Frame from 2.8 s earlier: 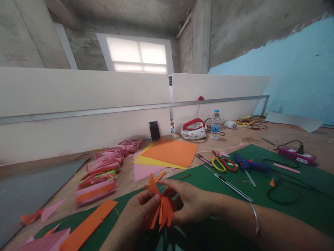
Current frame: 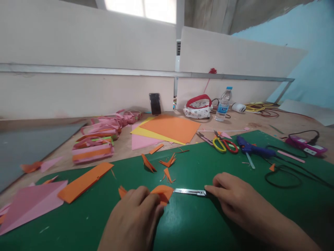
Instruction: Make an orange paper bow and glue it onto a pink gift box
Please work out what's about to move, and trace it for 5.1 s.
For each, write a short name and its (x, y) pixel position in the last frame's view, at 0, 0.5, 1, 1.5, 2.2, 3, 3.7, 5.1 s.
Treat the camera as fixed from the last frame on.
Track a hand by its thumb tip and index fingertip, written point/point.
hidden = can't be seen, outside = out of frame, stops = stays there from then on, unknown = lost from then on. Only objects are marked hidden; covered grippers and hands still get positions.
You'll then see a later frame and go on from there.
orange paper bow: (156, 195) (159, 197) (160, 198) (161, 198) (161, 198) (161, 197) (162, 198) hidden
long silver craft knife: (191, 192) (192, 190) (192, 194) (190, 193) (189, 192) (183, 201) (183, 205) (160, 225)
left hand: (163, 205)/(160, 210) (163, 206)/(164, 207) (162, 203)/(163, 209) (163, 206)/(164, 209) (165, 205)/(166, 208) (167, 205)/(167, 215) (167, 207)/(164, 224) unknown
right hand: (220, 194)/(205, 195) (220, 192)/(207, 196) (220, 194)/(205, 197) (219, 193)/(204, 196) (216, 183)/(207, 191) (203, 196)/(188, 203) (204, 209)/(187, 211) (192, 225)/(198, 234)

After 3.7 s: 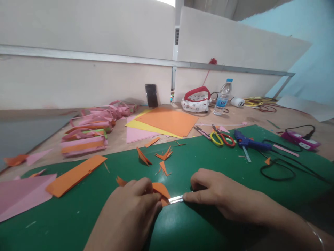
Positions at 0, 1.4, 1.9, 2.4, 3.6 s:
orange paper bow: (157, 191) hidden hidden (142, 196) (143, 197)
long silver craft knife: (177, 199) (161, 214) (163, 210) (161, 212) (141, 222)
right hand: (200, 202)/(182, 204) (187, 218)/(193, 226) (192, 223)/(183, 220) (186, 215)/(191, 225) (157, 228)/(149, 221)

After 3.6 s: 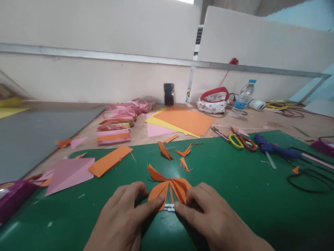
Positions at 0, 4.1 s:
orange paper bow: (169, 187) (119, 148)
long silver craft knife: (170, 208) (259, 154)
left hand: (150, 209)/(166, 200) (125, 141)/(127, 139)
right hand: (186, 215)/(177, 208) (190, 152)/(190, 153)

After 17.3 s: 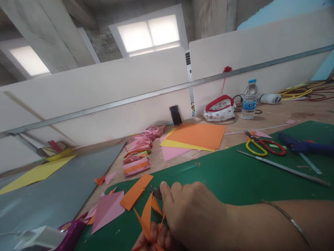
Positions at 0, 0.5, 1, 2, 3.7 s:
orange paper bow: hidden hidden hidden (193, 184) (219, 209)
small metal snips: (158, 193) (187, 153) (246, 146) stops
right hand: (170, 205)/(164, 192) (200, 159)/(197, 154) (209, 166)/(210, 168) (196, 175)/(197, 180) (231, 187)/(220, 179)

